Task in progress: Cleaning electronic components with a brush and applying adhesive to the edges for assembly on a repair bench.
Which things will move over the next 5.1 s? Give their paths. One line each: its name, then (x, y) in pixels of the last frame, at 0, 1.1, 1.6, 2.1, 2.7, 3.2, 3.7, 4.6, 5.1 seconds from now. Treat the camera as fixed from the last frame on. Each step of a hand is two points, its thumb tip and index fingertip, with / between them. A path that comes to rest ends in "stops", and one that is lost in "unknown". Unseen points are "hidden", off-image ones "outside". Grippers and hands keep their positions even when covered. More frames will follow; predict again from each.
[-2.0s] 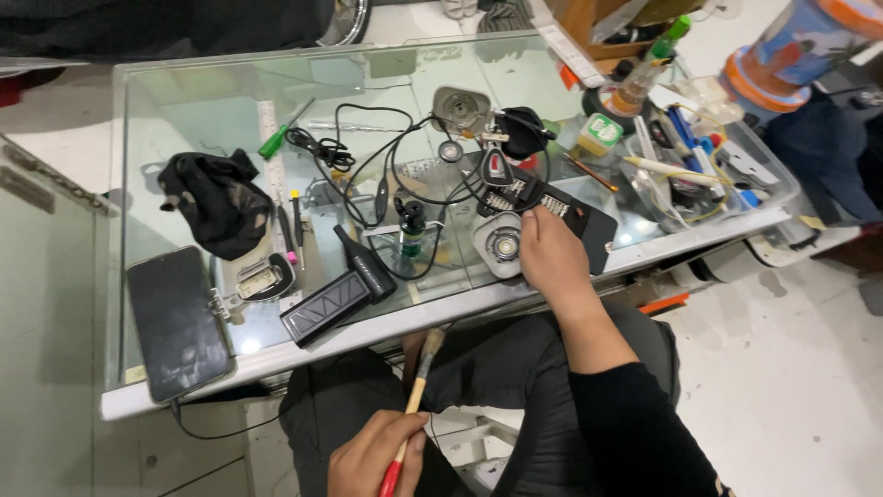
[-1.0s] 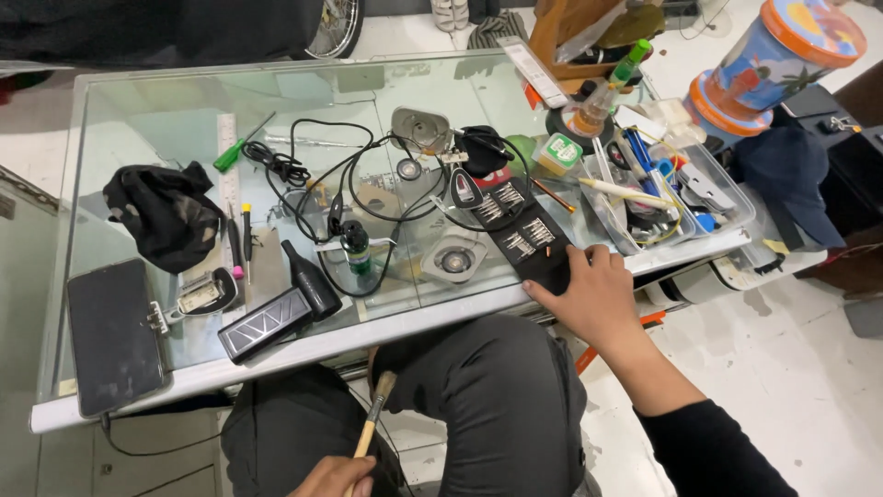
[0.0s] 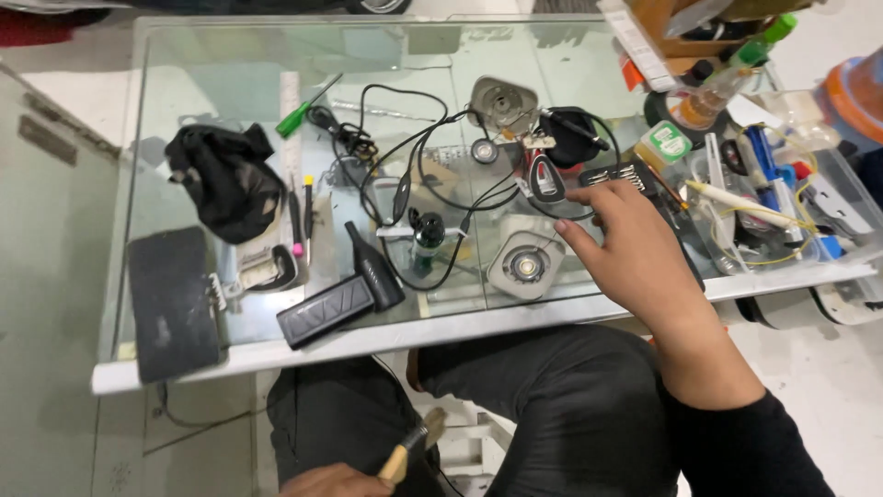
paintbrush with red-tipped wooden handle: (399, 460) (341, 296) (365, 343) (381, 280) (410, 172) (412, 184) (421, 189) (368, 198) (424, 179)
gray headset earcup shell with boom mic and cable: (504, 105) (501, 103) (525, 80) (527, 118) (494, 164) (501, 170) (501, 163) stops
left hand: (376, 496)/(395, 486) (321, 276)/(355, 283) (327, 378)/(351, 355) (439, 315)/(423, 388) (432, 169)/(443, 157) (448, 186)/(450, 183) (431, 203)/(440, 186) (441, 199)/(462, 172) (436, 162)/(451, 157)
right hand: (562, 226)/(570, 197) (525, 95)/(522, 84) (557, 76)/(562, 72) (559, 107)/(567, 113) (529, 133)/(519, 128) (526, 130)/(516, 127) (522, 127)/(518, 121) (496, 144)/(494, 138) (502, 137)/(501, 132)

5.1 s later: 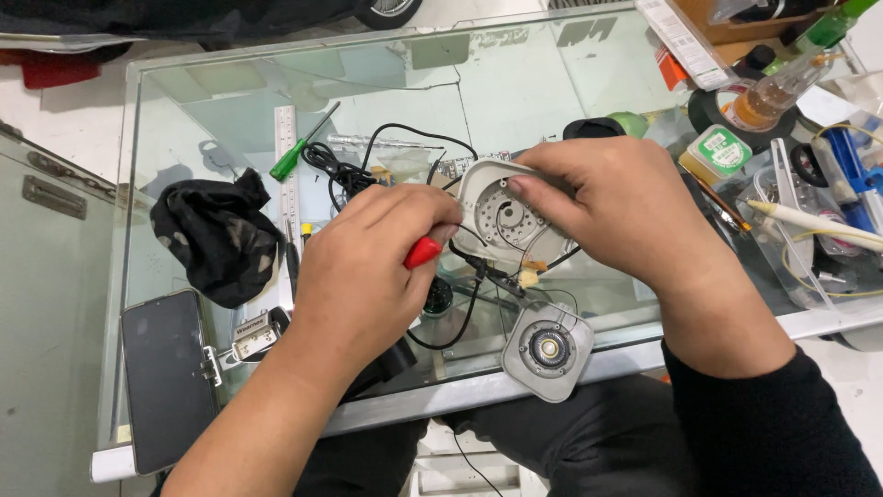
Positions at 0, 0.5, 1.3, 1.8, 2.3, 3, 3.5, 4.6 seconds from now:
paintbrush with red-tipped wooden handle: (421, 251) (405, 243) (428, 239) (391, 237) (355, 256) (418, 207) (393, 191) (342, 234)
gray headset earcup shell with boom mic and cable: (510, 213) (506, 217) (539, 213) (538, 177) (525, 192) (507, 211) (479, 193) (497, 190)
left hand: (435, 229)/(452, 223) (419, 222)/(437, 212) (450, 235)/(478, 209) (405, 209)/(432, 197) (470, 263)/(464, 246) (456, 217)/(457, 221) (434, 201)/(428, 212) (317, 189)/(335, 137)
right hand: (515, 185)/(515, 175) (515, 189)/(518, 180) (545, 179)/(534, 168) (547, 146)/(551, 159) (532, 158)/(530, 167) (507, 181)/(507, 171) (571, 163)/(530, 204) (558, 158)/(535, 167)

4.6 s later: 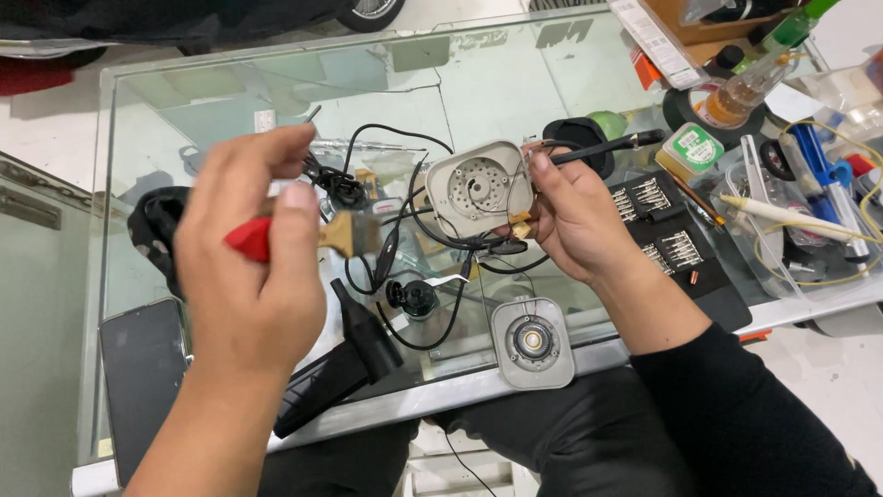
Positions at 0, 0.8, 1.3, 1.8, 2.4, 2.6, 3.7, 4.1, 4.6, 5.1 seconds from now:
paintbrush with red-tipped wooden handle: (320, 236) (441, 252) (418, 232) (418, 239) (447, 232) (444, 235) (427, 251) (420, 223) (430, 221) (392, 219)
left hand: (293, 192)/(311, 139) (460, 238)/(464, 242) (436, 217)/(435, 221) (429, 233)/(451, 225) (453, 234)/(469, 226) (454, 234)/(468, 224) (446, 244)/(447, 214) (437, 232)/(435, 200) (445, 240)/(450, 202) (395, 212)/(402, 212)
right hand: (536, 156)/(514, 166) (519, 165)/(529, 217) (512, 168)/(511, 212) (529, 159)/(516, 174) (526, 165)/(518, 165) (525, 164)/(514, 167) (530, 166)/(508, 171) (534, 175)/(518, 168) (512, 195)/(512, 175) (515, 188)/(516, 172)

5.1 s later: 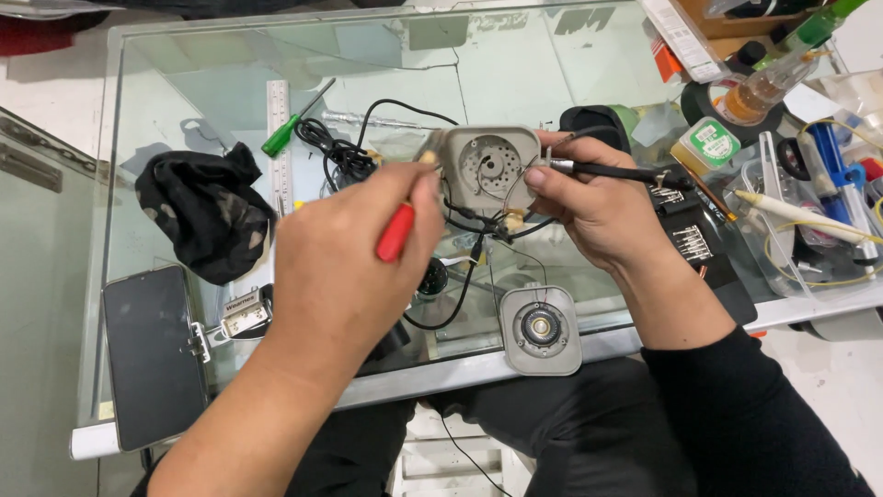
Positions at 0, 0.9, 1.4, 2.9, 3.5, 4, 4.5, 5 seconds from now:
paintbrush with red-tipped wooden handle: (417, 191) (432, 176) (453, 217) (430, 224) (451, 211) (472, 220) (481, 206) (472, 199)
gray headset earcup shell with boom mic and cable: (493, 168) (501, 155) (498, 150) (505, 147) (511, 144) (507, 150) stops
left hand: (421, 184)/(426, 185) (434, 177)/(446, 180) (466, 221)/(471, 208) (442, 222)/(444, 225) (456, 207)/(464, 206) (484, 220)/(481, 220) (488, 230)/(497, 214) (479, 224)/(490, 197)
right hand: (533, 172)/(535, 157) (540, 162)/(542, 133) (537, 163)/(542, 132) (544, 162)/(547, 129) (553, 177)/(550, 136) (547, 176)/(539, 124) (553, 167)/(560, 133) (558, 164)/(557, 134)

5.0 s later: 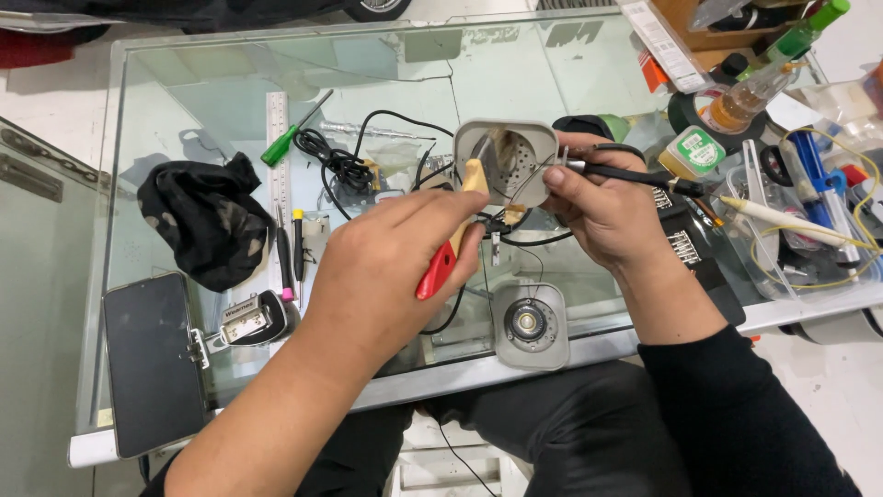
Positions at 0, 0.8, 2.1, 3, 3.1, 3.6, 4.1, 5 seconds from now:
paintbrush with red-tipped wooden handle: (466, 204) (478, 242) (491, 230) (488, 237) (488, 248) (499, 240) (461, 222) (453, 201)
gray headset earcup shell with boom mic and cable: (505, 162) (498, 160) (521, 142) stops
left hand: (473, 229)/(484, 203) (497, 242)/(494, 242) (509, 245)/(502, 223) (499, 244)/(505, 242) (508, 249)/(511, 248) (514, 261)/(512, 240) (472, 232)/(470, 230) (461, 214)/(468, 199)
right hand: (550, 171)/(549, 141) (544, 174)/(526, 134) (566, 177)/(558, 137) stops

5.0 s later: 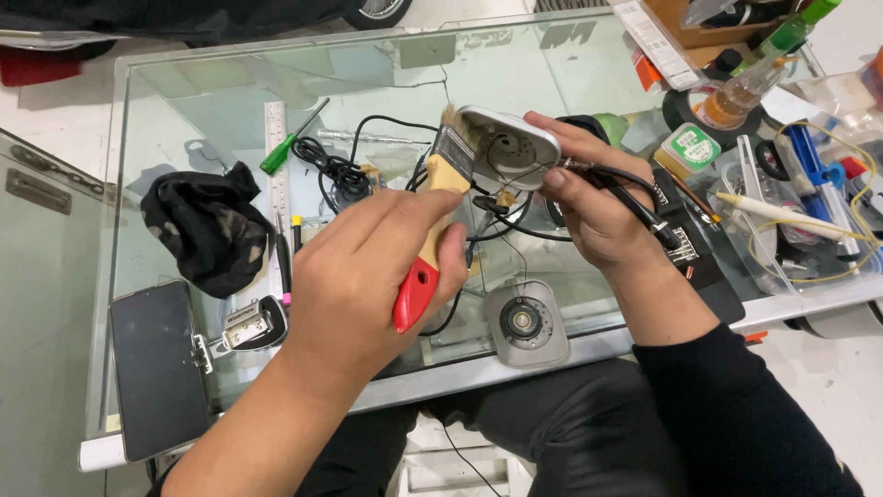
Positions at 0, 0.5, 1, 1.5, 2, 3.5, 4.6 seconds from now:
paintbrush with red-tipped wooden handle: (439, 207) (456, 216) (438, 209) (463, 217) (470, 231) (432, 209) (329, 150)
gray headset earcup shell with boom mic and cable: (506, 148) (498, 158) (488, 171) (487, 173) (492, 166) (494, 159) (497, 154)
left hand: (447, 220)/(453, 205) (467, 227)/(467, 214) (469, 221)/(447, 209) (485, 229)/(478, 215) (480, 257)/(484, 234) (448, 223)/(447, 201) (350, 176)/(354, 169)

